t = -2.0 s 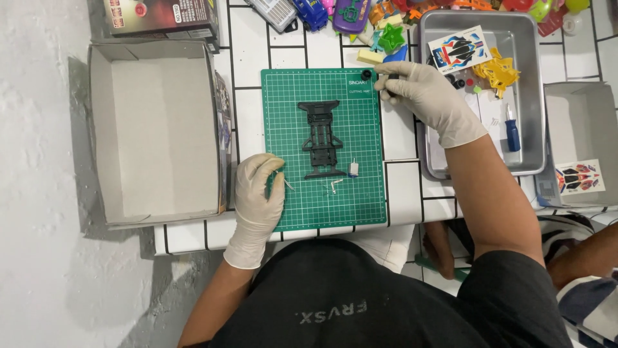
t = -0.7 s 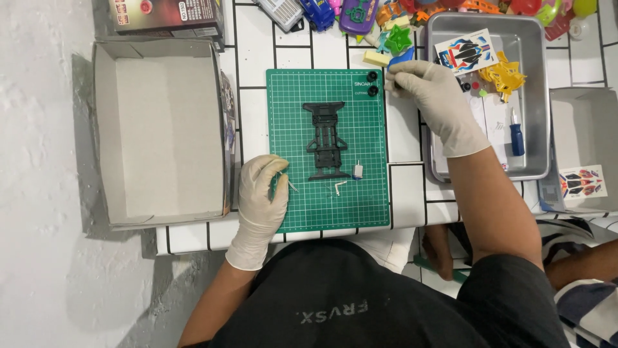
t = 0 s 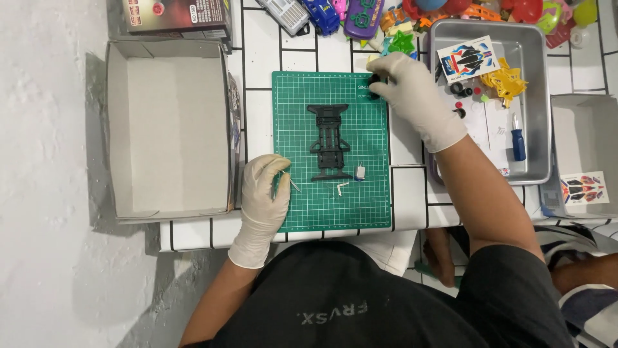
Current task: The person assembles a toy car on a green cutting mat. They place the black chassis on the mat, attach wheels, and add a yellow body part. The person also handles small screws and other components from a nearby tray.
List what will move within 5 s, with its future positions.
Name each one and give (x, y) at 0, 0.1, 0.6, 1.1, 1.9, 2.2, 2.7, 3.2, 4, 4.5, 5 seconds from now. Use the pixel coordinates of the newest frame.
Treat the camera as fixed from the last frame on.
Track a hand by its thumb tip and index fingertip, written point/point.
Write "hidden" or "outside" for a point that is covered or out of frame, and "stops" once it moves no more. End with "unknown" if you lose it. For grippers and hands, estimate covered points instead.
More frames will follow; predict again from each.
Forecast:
black wheel hub: (467, 92) (467, 92) (467, 92) (467, 92) (467, 92) (470, 91) (398, 89) (371, 91) stops
right hand: (371, 87)/(369, 67) (364, 89)/(363, 80) (366, 84)/(362, 75) (382, 97)/(381, 82) (402, 78)/(399, 74) (472, 98)/(468, 85) (397, 96)/(393, 83) (373, 96)/(373, 76) (381, 96)/(369, 77) (369, 99)/(364, 75) (364, 98)/(365, 74)

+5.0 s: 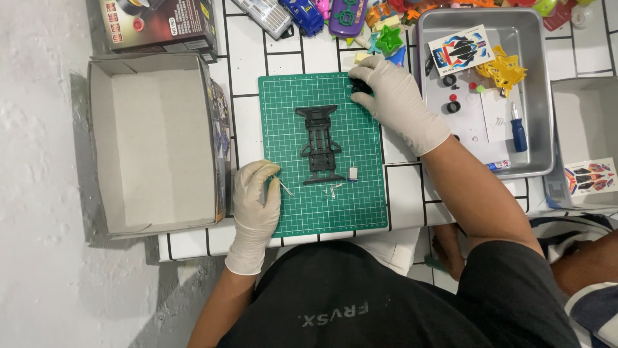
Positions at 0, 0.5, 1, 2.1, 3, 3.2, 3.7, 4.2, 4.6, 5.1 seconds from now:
black rubber tire: (456, 137) (456, 137) (456, 137) (456, 137) (456, 137) (456, 137) (456, 137) (453, 138) (432, 104) (342, 79)
yellow car body shell: (502, 71) (502, 71) (502, 71) (490, 62) (493, 73) stops
right hand: (352, 97)/(352, 72) (355, 96)/(354, 73) (365, 99)/(358, 72) (518, 33)/(523, 41) (458, 86)/(442, 74) (461, 86)/(449, 75) (455, 113)/(451, 103) (452, 145)/(448, 135) (430, 112)/(417, 104) (349, 86)/(340, 79)

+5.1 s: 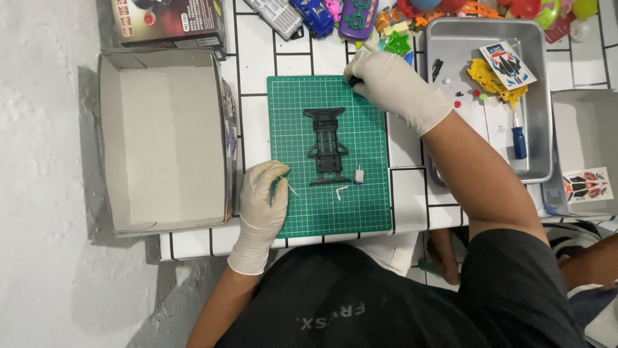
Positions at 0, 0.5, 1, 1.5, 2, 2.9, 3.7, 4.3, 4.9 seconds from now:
black rubber tire: (354, 81) (356, 88) (354, 114) (354, 114) (354, 114) (347, 99) stops
left hand: (281, 177)/(286, 169) (281, 177)/(286, 168) (281, 177)/(285, 168) (281, 177)/(286, 169) (285, 178)/(289, 170) (345, 102)/(343, 82) (346, 96)/(346, 80) (340, 162)/(330, 116) (334, 174)/(334, 128)
right hand: (357, 89)/(349, 82) (369, 92)/(352, 83) (366, 94)/(353, 82) (351, 88)/(340, 76) (361, 106)/(351, 98) (368, 98)/(364, 89) (366, 94)/(373, 95) (357, 171)/(359, 138) (343, 181)/(353, 151)

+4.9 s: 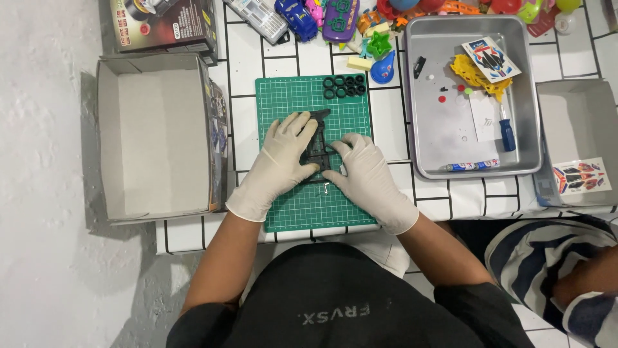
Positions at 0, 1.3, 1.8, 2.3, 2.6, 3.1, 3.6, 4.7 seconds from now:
small green gear: (468, 91) (468, 91) (468, 91) (450, 113) (439, 128) (416, 155) hidden (344, 196)
left hand: (317, 168)/(316, 124) (311, 182)/(318, 148) (345, 147)/(348, 131) (422, 74)/(428, 78) (428, 74)/(429, 77) (390, 125)/(387, 122) (334, 194)/(327, 191) (311, 177)/(314, 165)
right hand: (326, 175)/(335, 145) (349, 184)/(343, 164) (472, 110)/(471, 91) (468, 96)/(470, 96) (474, 97)/(474, 93) (418, 158)/(417, 153) (343, 195)/(342, 191) (330, 204)/(321, 193)

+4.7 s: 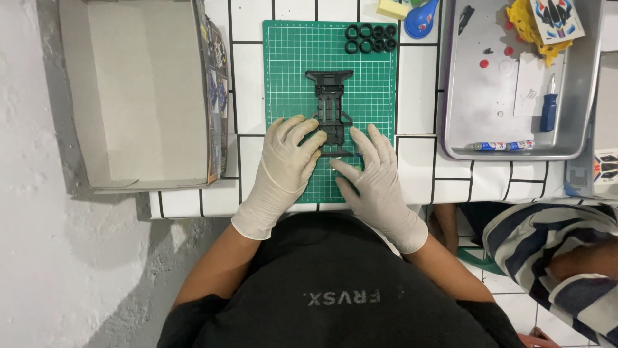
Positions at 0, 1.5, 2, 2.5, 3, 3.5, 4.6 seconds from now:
black toy car chassis: (330, 112) (330, 112) (330, 112) (330, 112) (330, 112) (318, 113) (317, 112)
left hand: (323, 147)/(327, 133) (323, 157)/(324, 142) (337, 175)/(338, 161) (326, 171)/(327, 164) (322, 168)/(316, 145) (326, 154)/(309, 112) (325, 156)/(310, 114)
right hand: (340, 177)/(332, 165) (332, 172)/(333, 166) (335, 172)/(337, 174) (334, 173)/(335, 166) (332, 156)/(332, 156) (326, 130)/(332, 129) (328, 130)/(327, 121)

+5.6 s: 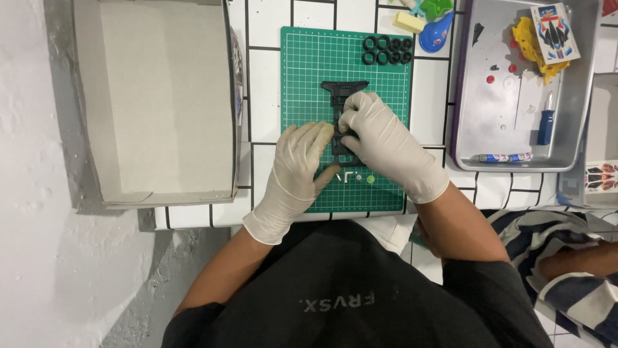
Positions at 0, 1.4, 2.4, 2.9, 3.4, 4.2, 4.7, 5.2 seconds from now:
L-shaped metal contact: (347, 175) (347, 175) (349, 178) (359, 179) (356, 190) (352, 135) stops
left hand: (342, 165)/(333, 126) (342, 162)/(334, 125) (342, 162)/(337, 126) (363, 189)/(363, 170) (357, 182)/(358, 174) (343, 164)/(334, 123) stops
right hand: (348, 140)/(350, 134) (355, 151)/(349, 141) (351, 185)/(351, 182) (355, 186)/(354, 184) (356, 182)/(354, 179) (357, 141)/(359, 138) (357, 140)/(358, 137) (356, 146)/(355, 143)

